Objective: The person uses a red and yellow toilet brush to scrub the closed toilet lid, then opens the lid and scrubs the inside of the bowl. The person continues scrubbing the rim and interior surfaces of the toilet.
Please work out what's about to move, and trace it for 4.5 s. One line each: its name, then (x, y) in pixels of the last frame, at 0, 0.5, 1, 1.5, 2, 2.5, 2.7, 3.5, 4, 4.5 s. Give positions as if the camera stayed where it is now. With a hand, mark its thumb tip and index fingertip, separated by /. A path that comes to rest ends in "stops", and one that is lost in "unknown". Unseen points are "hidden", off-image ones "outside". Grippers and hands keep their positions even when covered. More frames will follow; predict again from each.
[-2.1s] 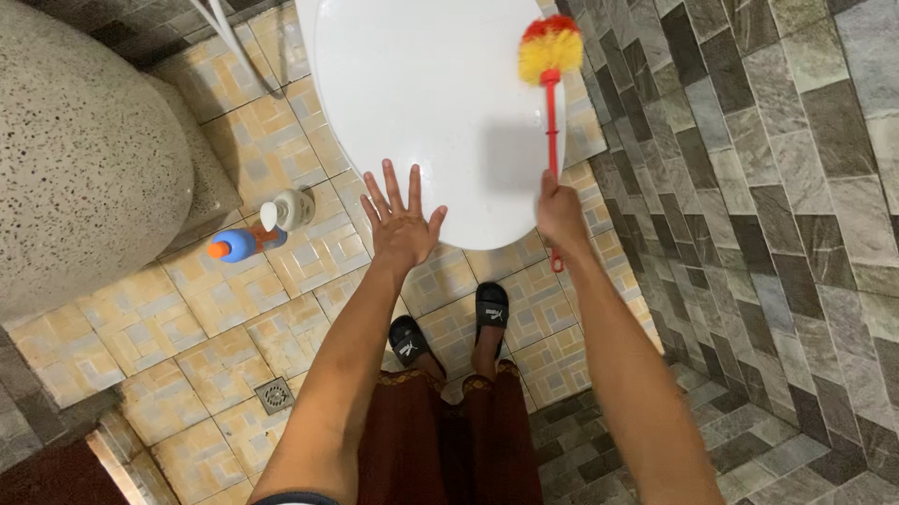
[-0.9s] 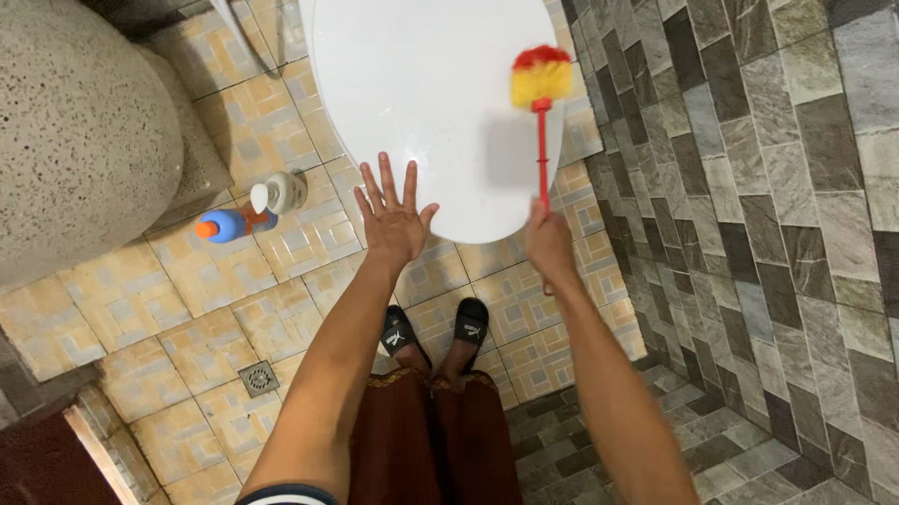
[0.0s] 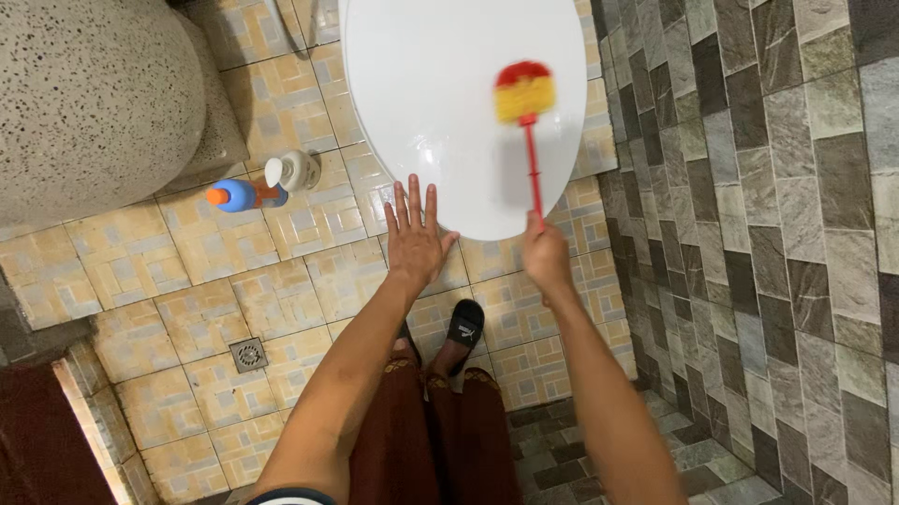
red and yellow toilet brush: (534, 159) (497, 197) (498, 185) (542, 181) (450, 212) (566, 199) (516, 215) (565, 215) (466, 251) (563, 213)
left hand: (458, 230)/(430, 184) (460, 229)/(428, 184) (458, 235)/(429, 191) (465, 240)/(427, 193) (462, 245)/(429, 196) (460, 244)/(430, 198) (459, 244)/(428, 198) (442, 257)/(429, 199) stops
right hand: (535, 211)/(528, 241) (500, 250)/(498, 271) (507, 241)/(502, 269) (536, 238)/(528, 267) (470, 260)/(473, 276) (555, 249)/(549, 275) (518, 269)/(514, 283) (555, 264)/(549, 294) (481, 298)/(483, 314) (557, 262)/(551, 290)

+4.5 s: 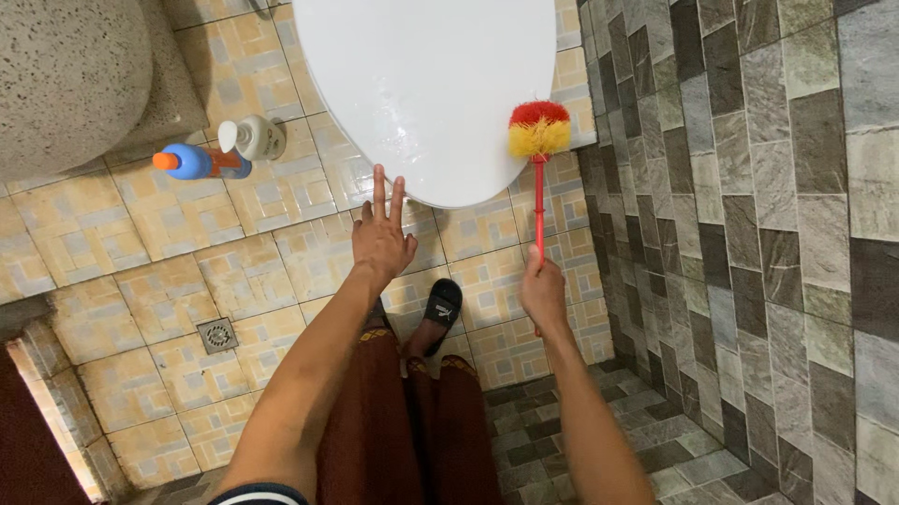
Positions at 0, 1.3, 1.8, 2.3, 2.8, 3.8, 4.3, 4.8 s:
red and yellow toilet brush: (539, 196) (498, 240) (473, 255) (472, 255) (532, 218) (538, 201) (436, 224) (551, 165)
left hand: (412, 238)/(398, 175) (412, 216)/(400, 166) (404, 188)/(380, 134) (403, 192)/(380, 139) (404, 192)/(381, 137) (404, 191)/(381, 133) (399, 193)/(381, 136) (386, 197)/(380, 140)
right hand: (532, 248)/(526, 277) (495, 289)/(493, 319) (482, 301)/(480, 321) (475, 302)/(474, 327) (526, 271)/(523, 308) (527, 249)/(525, 288) (444, 270)/(447, 291) (538, 215)/(530, 256)

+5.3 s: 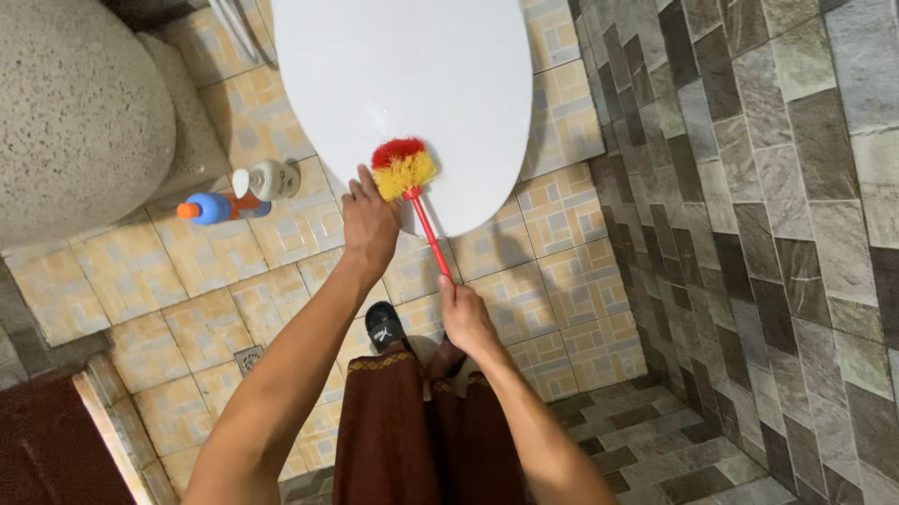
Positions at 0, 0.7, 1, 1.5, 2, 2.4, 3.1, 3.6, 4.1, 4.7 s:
red and yellow toilet brush: (428, 231) (501, 173) (424, 228) (498, 167) (480, 171) (450, 190) (496, 101) (478, 90) (469, 47) (468, 78)
left hand: (388, 209)/(377, 193) (381, 217)/(371, 184) (386, 212)/(369, 190) (385, 224)/(377, 193) (405, 238)/(378, 179) (402, 199)/(349, 118) (398, 206)/(348, 125) (396, 207)/(346, 124) (390, 212)/(340, 126) (397, 212)/(353, 142)
right hand: (444, 276)/(447, 304) (503, 223)/(498, 257) (443, 272)/(443, 304) (505, 216)/(501, 224) (481, 224)/(477, 250) (462, 241)/(458, 264) (493, 155)/(483, 199) (476, 141)/(471, 183) (476, 101)/(477, 152) (481, 129)/(485, 171)

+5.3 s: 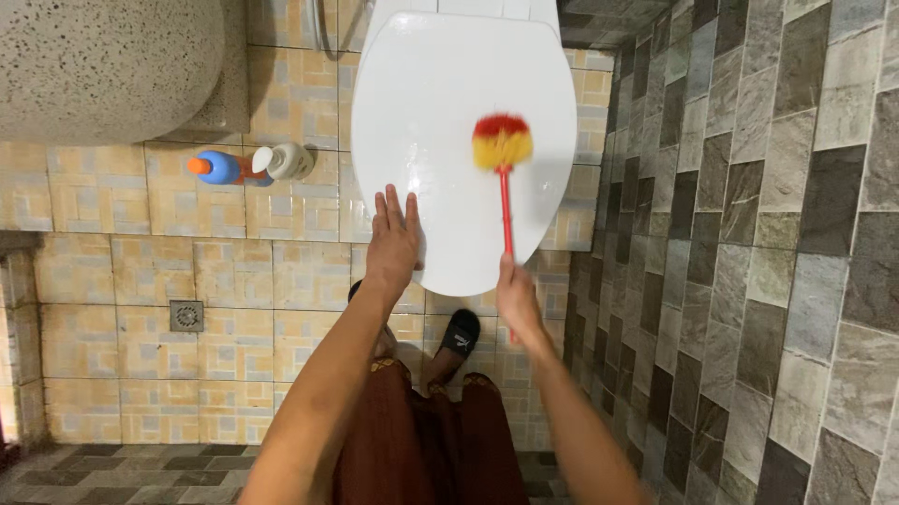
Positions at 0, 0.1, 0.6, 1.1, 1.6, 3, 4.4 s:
red and yellow toilet brush: (507, 208) (501, 230) (507, 117) (487, 213) (476, 129) (456, 140) (456, 245)
left hand: (417, 264)/(408, 194) (418, 266)/(407, 195) (420, 269)/(411, 195) (424, 268)/(414, 196) (430, 269)/(420, 194) (390, 243)/(398, 194) (407, 265)/(386, 225)
right hand: (507, 259)/(500, 289) (503, 277)/(499, 309) (512, 167)/(509, 208) (491, 261)/(486, 295) (477, 180)/(469, 222) (478, 188)/(486, 229) (479, 281)/(490, 306)

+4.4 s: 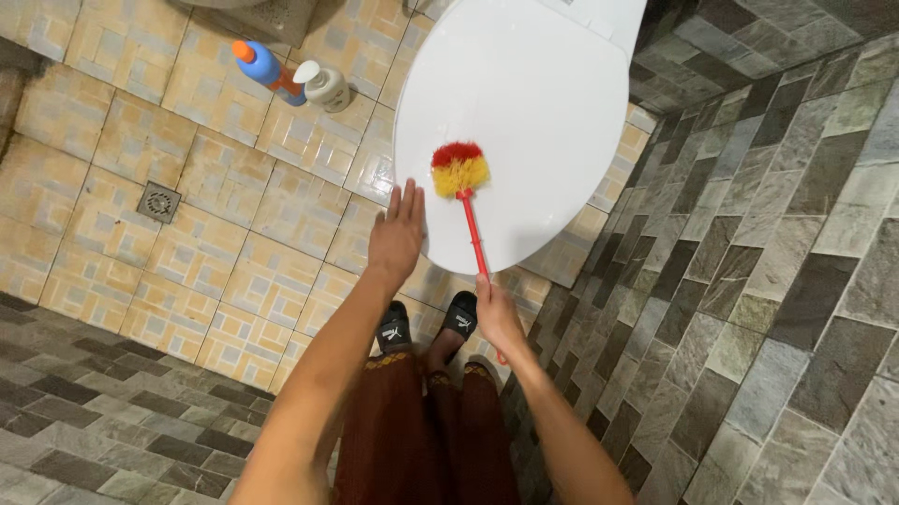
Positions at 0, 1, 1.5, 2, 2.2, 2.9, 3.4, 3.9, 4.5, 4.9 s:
red and yellow toilet brush: (473, 231) (447, 237) (489, 72) (409, 239) (430, 237) (553, 237) (633, 207) (763, 112) outside outside
white toilet lid: (508, 130) (508, 130) (508, 130) (508, 130) (508, 130) (508, 130) (524, 176) (602, 110) (637, 0) outside
left hand: (420, 231)/(418, 184) (422, 261)/(425, 224) (418, 273)/(415, 232) (414, 274)/(408, 234) (428, 305)/(410, 248) (415, 266)/(386, 262) (417, 242)/(401, 231) (490, 112)/(446, 72) outside outside
right hand: (481, 272)/(479, 301) (459, 277)/(465, 300) (499, 120)/(508, 159) (445, 261)/(468, 288) (465, 272)/(480, 299) (535, 285)/(530, 309) (607, 258)/(596, 279) (725, 191)/(704, 205) (751, 53)/(761, 34) outside

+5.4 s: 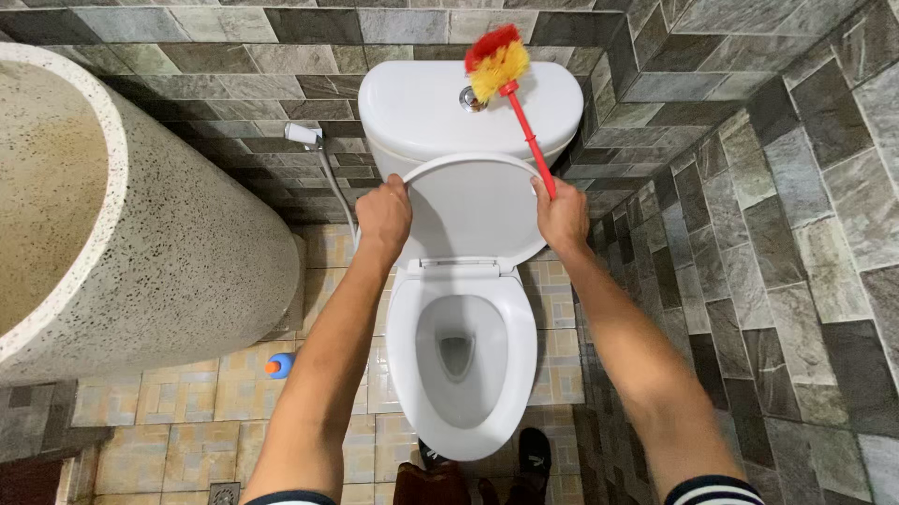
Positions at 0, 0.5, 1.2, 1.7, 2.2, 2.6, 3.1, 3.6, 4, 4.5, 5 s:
red and yellow toilet brush: (524, 123) (544, 205) (518, 250) (529, 190) (446, 237) (456, 285) (440, 236) (438, 291) (432, 278) (440, 237) (440, 286)
left hand: (400, 185)/(393, 192) (397, 173)/(386, 179) (405, 350)/(393, 333) (430, 373)/(415, 352) (431, 375)/(415, 355) (441, 374)/(430, 352) (438, 375)/(427, 354) (432, 373)/(422, 353) stops
right hand: (534, 178)/(538, 183) (534, 255)/(528, 263) (519, 292)/(509, 316) (531, 245)/(524, 260) (469, 280)/(471, 289) (473, 316)/(477, 331) (455, 281)/(457, 299) (450, 317)/(451, 338) (447, 311)/(448, 335) (446, 281)/(447, 306) (446, 315)/(448, 337)

